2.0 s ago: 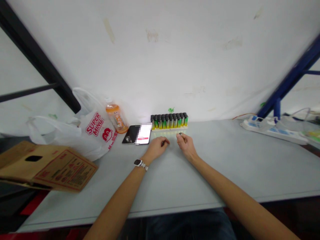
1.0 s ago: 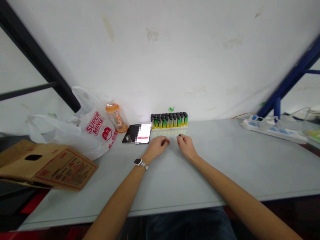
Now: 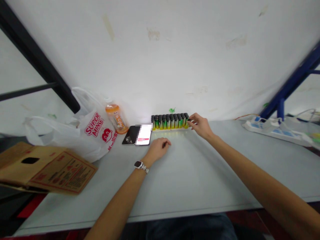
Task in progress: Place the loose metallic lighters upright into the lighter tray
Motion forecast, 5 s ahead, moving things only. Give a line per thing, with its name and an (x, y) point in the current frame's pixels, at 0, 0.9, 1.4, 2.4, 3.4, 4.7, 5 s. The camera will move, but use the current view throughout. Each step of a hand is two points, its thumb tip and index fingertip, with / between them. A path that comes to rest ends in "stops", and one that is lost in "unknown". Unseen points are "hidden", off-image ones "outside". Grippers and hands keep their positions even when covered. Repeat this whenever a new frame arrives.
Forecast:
clear plastic lighter tray: (179, 128) (179, 128) (179, 128) (179, 128) (180, 128) (184, 141) (188, 144)
bunch of colorful metallic lighters: (179, 121) (179, 121) (179, 121) (179, 121) (180, 121) (185, 133) (189, 135)
left hand: (167, 145)/(170, 146) (167, 145)/(171, 146) (167, 145)/(171, 146) (166, 145)/(170, 146) (167, 144)/(170, 146) (175, 135)/(173, 128) (194, 141)/(191, 126)
right hand: (187, 122)/(189, 120) (186, 119)/(186, 120) (187, 119)/(185, 120) (187, 123)/(183, 117) (183, 129)/(187, 119) (189, 145)/(192, 129) (186, 148)/(190, 130)

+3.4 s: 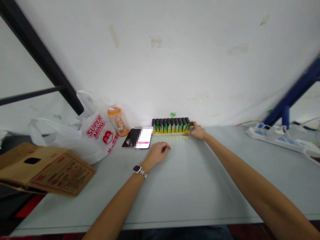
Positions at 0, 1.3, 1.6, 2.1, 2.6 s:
clear plastic lighter tray: (181, 133) (184, 146) (188, 149) (186, 151) (180, 149)
bunch of colorful metallic lighters: (181, 125) (185, 138) (189, 140) (186, 143) (180, 141)
left hand: (166, 149)/(170, 150) (175, 140)/(173, 133) (194, 147)/(192, 131) (194, 148)/(191, 135) (190, 137)/(183, 132)
right hand: (184, 134)/(188, 124) (189, 151)/(193, 135) (186, 154)/(190, 135) (184, 156)/(185, 138) (185, 149)/(189, 129)

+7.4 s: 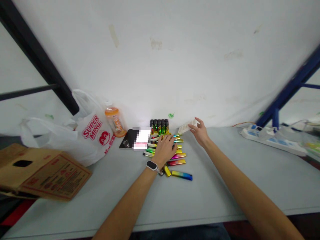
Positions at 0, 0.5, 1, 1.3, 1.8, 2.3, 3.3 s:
clear plastic lighter tray: (187, 127) (178, 128) (178, 131) (175, 131) stops
left hand: (176, 143)/(177, 139) (175, 141)/(175, 138) (176, 142)/(174, 138) (161, 138)/(164, 138) (162, 141)/(164, 137) (165, 142)/(166, 139) (165, 142)/(166, 139)
right hand: (189, 125)/(194, 118) (183, 131)/(185, 123) (183, 132)/(184, 126) (173, 133)/(174, 124) (169, 133)/(168, 125) (171, 134)/(169, 126) (169, 135)/(167, 129)

